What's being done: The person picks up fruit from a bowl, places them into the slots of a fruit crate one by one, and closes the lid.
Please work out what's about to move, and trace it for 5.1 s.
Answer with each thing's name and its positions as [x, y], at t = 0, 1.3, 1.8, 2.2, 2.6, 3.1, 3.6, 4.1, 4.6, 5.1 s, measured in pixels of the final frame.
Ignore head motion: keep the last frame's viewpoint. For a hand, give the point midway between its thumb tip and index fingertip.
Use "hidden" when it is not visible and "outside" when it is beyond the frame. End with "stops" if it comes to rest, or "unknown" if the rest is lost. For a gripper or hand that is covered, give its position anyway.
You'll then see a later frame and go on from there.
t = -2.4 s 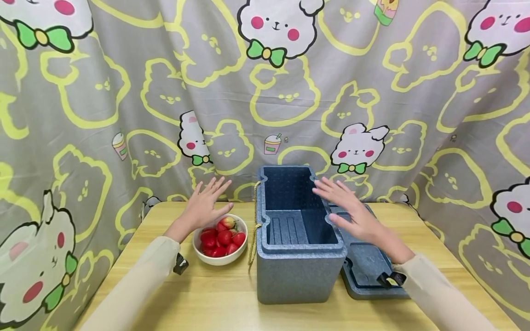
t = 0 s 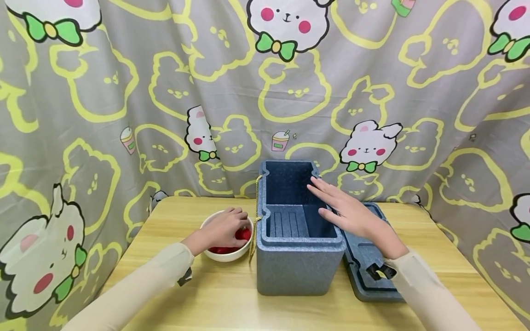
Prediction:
red strawberry: [243, 234] [234, 218] [232, 206] [232, 193] [235, 177] [249, 172] [259, 173] [271, 180] [278, 186] [282, 235]
left hand: [248, 238] [237, 219] [233, 207] [234, 195] [237, 177] [252, 173] [262, 174] [274, 179] [282, 185] [284, 183]

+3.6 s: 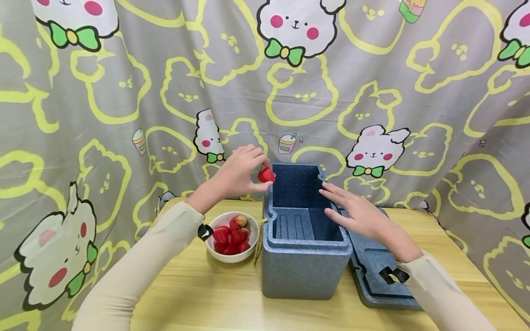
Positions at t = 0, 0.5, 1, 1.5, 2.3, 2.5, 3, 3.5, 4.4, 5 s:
red strawberry: [267, 175] [278, 182] [285, 188] [288, 237] hidden hidden hidden hidden hidden hidden
left hand: [270, 176] [281, 181] [289, 187] [290, 186] [273, 180] [264, 181] [247, 205] [240, 218] stops

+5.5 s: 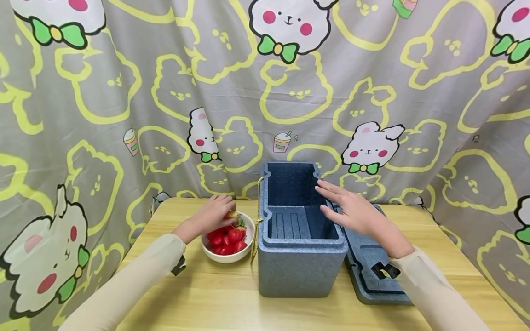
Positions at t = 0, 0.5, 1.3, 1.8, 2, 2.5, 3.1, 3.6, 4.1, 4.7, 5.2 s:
yellow and red strawberry: [231, 214] [230, 213] [227, 206] [225, 198] [224, 193] [235, 177] [253, 162] [278, 174] [279, 183] [270, 226] [270, 226]
left hand: [234, 218] [233, 217] [231, 210] [228, 201] [226, 195] [238, 178] [258, 162] [280, 175] [283, 185] [275, 181] [257, 185]

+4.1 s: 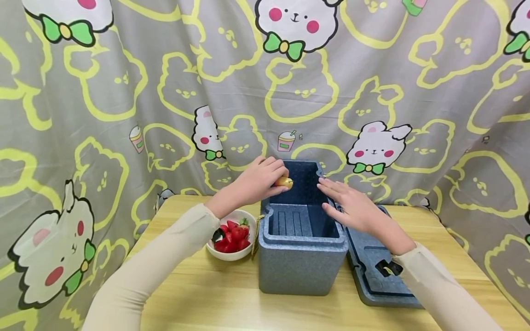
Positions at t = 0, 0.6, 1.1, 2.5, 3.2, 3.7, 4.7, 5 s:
yellow and red strawberry: [283, 183] [276, 230] stops
red strawberry: [239, 233] [239, 233] [239, 233] [239, 233] [239, 233] [236, 224] [239, 194] [245, 184]
left hand: [287, 184] [279, 180] [261, 184] [239, 236] [238, 236] [238, 229] [237, 198] [244, 186]

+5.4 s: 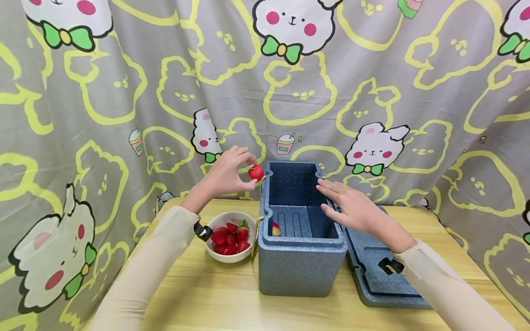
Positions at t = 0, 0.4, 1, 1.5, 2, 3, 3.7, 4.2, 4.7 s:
red strawberry: [256, 172] [271, 173] [286, 191] [292, 230] stops
left hand: [256, 174] [270, 174] [284, 191] [286, 190] [264, 190] [235, 225] [232, 232] [232, 232] [230, 224]

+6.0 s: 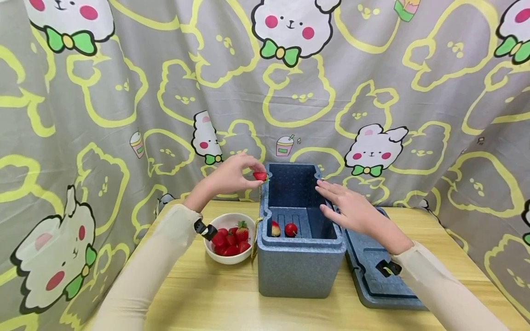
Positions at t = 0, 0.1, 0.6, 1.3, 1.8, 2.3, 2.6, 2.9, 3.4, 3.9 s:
small red strawberry: [260, 176] [264, 174] [285, 182] hidden hidden hidden hidden hidden hidden hidden
left hand: [263, 180] [268, 177] [288, 184] [284, 187] [266, 189] [242, 211] [230, 225] [221, 234] [215, 240] [219, 240]

